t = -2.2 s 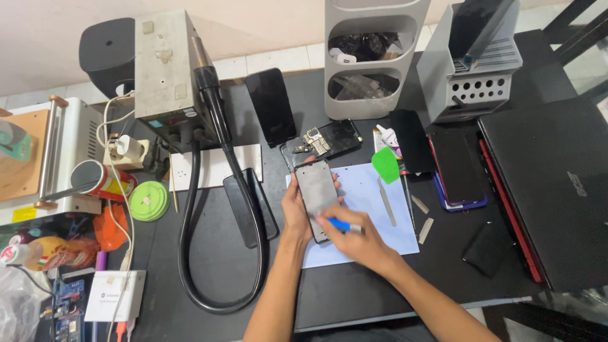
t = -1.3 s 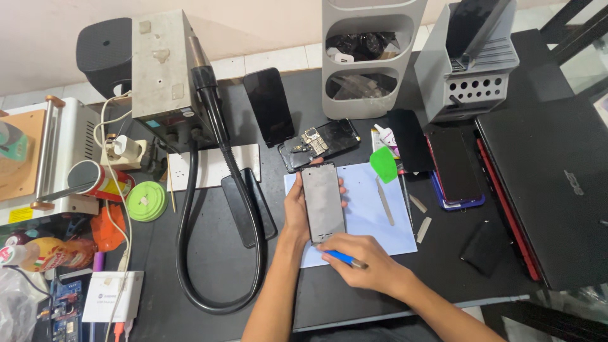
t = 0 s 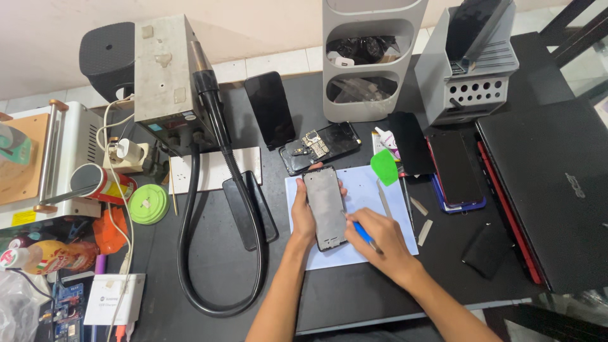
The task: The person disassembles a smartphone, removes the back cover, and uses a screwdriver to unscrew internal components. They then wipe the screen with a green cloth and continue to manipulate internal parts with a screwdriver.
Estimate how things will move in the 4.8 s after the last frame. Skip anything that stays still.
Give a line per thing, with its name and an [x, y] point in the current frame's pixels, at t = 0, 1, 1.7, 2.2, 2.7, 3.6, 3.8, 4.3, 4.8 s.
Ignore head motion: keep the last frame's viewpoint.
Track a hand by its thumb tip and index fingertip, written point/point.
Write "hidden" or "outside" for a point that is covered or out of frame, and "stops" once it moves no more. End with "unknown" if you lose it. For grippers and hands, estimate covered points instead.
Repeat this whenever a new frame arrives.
blue-handled craft knife: [365, 235] [376, 241] [372, 230] [366, 202] [379, 249] [360, 266] [361, 260] [402, 218] [394, 193]
left hand: [295, 175]/[321, 160] [295, 175]/[321, 160] [294, 176]/[320, 162] [294, 175]/[319, 162] [292, 178]/[318, 164] [290, 178]/[315, 162] [289, 179]/[313, 163] stops
right hand: [348, 228]/[350, 221] [356, 234]/[360, 237] [353, 222]/[357, 226] [346, 195]/[347, 202] [357, 243]/[359, 251] [338, 256]/[337, 260] [342, 250]/[342, 256] [386, 220]/[386, 208] [392, 202]/[407, 207]

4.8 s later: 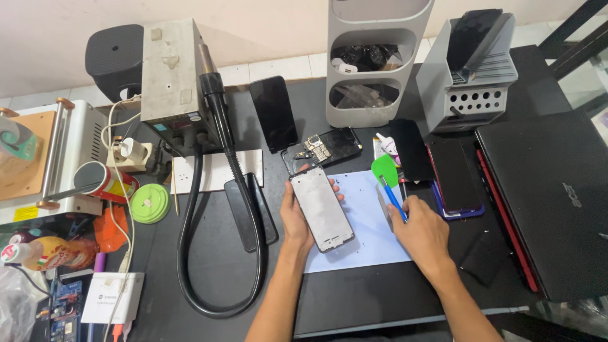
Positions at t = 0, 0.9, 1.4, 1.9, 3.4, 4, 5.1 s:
phone frame with gray metal plate: [321, 207] [318, 191] [317, 148] [312, 153] [321, 147] stops
blue-handled craft knife: [393, 199] [406, 199] stops
black smartphone: [251, 212] [251, 212] [251, 212] [244, 193] [312, 191] [334, 201] [311, 187]
left hand: [285, 181]/[310, 165] [292, 184]/[299, 168] [288, 184]/[278, 173] [264, 194]/[248, 176] [292, 170]/[308, 158] [349, 205]/[337, 180] [312, 186]/[301, 165]
right hand: [391, 208]/[406, 213] [321, 226]/[326, 173] [341, 164]/[316, 135] [337, 166]/[308, 142] [335, 190]/[336, 182] [340, 195]/[335, 182] [335, 205]/[335, 192]

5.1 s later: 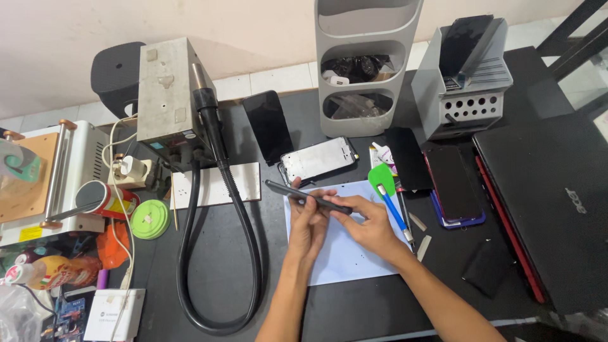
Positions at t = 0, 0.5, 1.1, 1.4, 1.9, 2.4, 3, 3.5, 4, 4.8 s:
green plastic pry card: [381, 179] [381, 179] [378, 178] [379, 175] [384, 168] [366, 173] [348, 210] stops
left hand: [311, 197]/[300, 175] [327, 204]/[292, 170] [332, 203]/[296, 170] [330, 204]/[295, 172] [331, 204]/[298, 171] [328, 203]/[302, 172] [328, 200]/[296, 169] [322, 196]/[289, 170] [327, 194]/[290, 168] [329, 192]/[293, 166]
right hand: [334, 215]/[334, 201] [342, 225]/[335, 212] [377, 176]/[382, 173] [366, 183]/[384, 174] [390, 168]/[393, 168] [366, 184]/[371, 171] [347, 210]/[344, 205] [346, 208]/[347, 209] stops

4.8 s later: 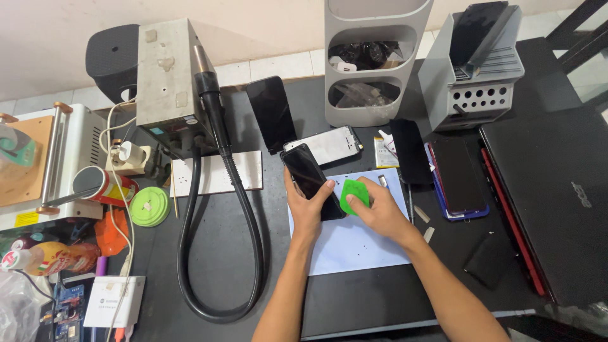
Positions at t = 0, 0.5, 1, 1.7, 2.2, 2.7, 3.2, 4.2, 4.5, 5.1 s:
black smartphone: [313, 181] [314, 180] [313, 181] [312, 181] [307, 182] [306, 183] [305, 188] [299, 185] [296, 186] [321, 193]
green plastic pry card: [354, 196] [356, 193] [355, 195] [352, 194] [347, 195] [343, 193] [382, 181] [344, 196] [342, 199] [348, 183]
left hand: [332, 183]/[295, 156] [334, 181]/[300, 155] [332, 182]/[297, 155] [331, 181]/[295, 158] [317, 178]/[285, 160] [320, 178]/[286, 161] [300, 185]/[297, 167] [313, 180]/[276, 166] [313, 180]/[272, 170] [331, 186]/[296, 179]
right hand: [349, 199]/[352, 200] [350, 196]/[353, 196] [349, 198]/[353, 199] [345, 197]/[348, 196] [343, 197]/[348, 196] [340, 194]/[343, 192] [378, 177]/[376, 179] [335, 203]/[336, 201] [336, 201]/[339, 198] [341, 186]/[347, 184]

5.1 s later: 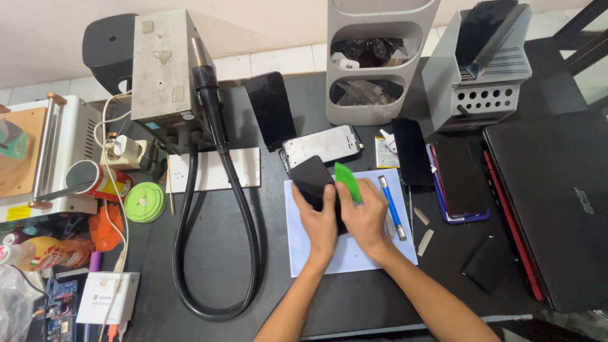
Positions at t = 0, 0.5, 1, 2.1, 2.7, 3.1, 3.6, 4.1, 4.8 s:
black smartphone: [319, 191] [344, 200] [341, 196] [348, 197] [354, 199] [356, 199] [357, 200] [345, 198] [327, 184]
green plastic pry card: [348, 182] [376, 170] [385, 170] [380, 171] [376, 168] [374, 167] [380, 165] [373, 170] [378, 185]
left hand: [330, 185]/[295, 176] [362, 202]/[325, 176] [360, 204]/[322, 169] [354, 213]/[335, 168] [359, 221]/[345, 174] [360, 221]/[347, 174] [358, 221]/[352, 174] [349, 214]/[347, 172] [321, 186]/[289, 170]
right hand: [341, 185]/[346, 183] [367, 172]/[371, 175] [377, 174]/[372, 166] [371, 178]/[368, 168] [366, 175]/[368, 171] [364, 173]/[367, 167] [369, 169]/[370, 162] [361, 181]/[364, 172] [364, 190]/[371, 181]

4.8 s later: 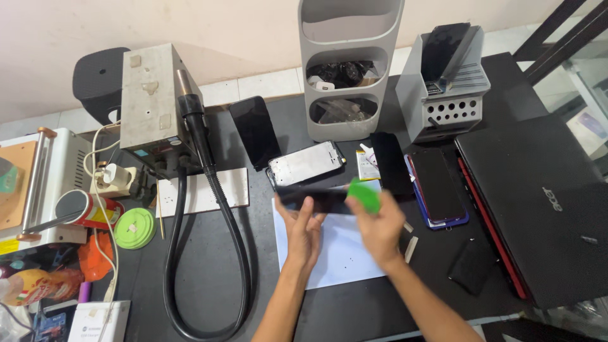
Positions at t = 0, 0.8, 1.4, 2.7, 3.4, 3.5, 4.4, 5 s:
black smartphone: [315, 199] [293, 209] [300, 212] [309, 213] [300, 203] [299, 204] [288, 207] [287, 209]
green plastic pry card: [364, 197] [350, 219] [359, 218] [365, 205] [359, 204] [364, 199] [350, 217] [349, 218]
left hand: [309, 201]/[279, 187] [285, 197]/[256, 193] [300, 200]/[262, 201] [313, 197]/[273, 190] [288, 197]/[261, 188] [287, 198]/[260, 191] [275, 198]/[287, 185] [270, 199]/[271, 182]
right hand: [351, 203]/[356, 194] [342, 224]/[342, 216] [346, 215]/[351, 209] [354, 205]/[352, 202] [352, 210]/[348, 208] [358, 202]/[349, 204] [341, 217]/[333, 208] [340, 215]/[335, 219]

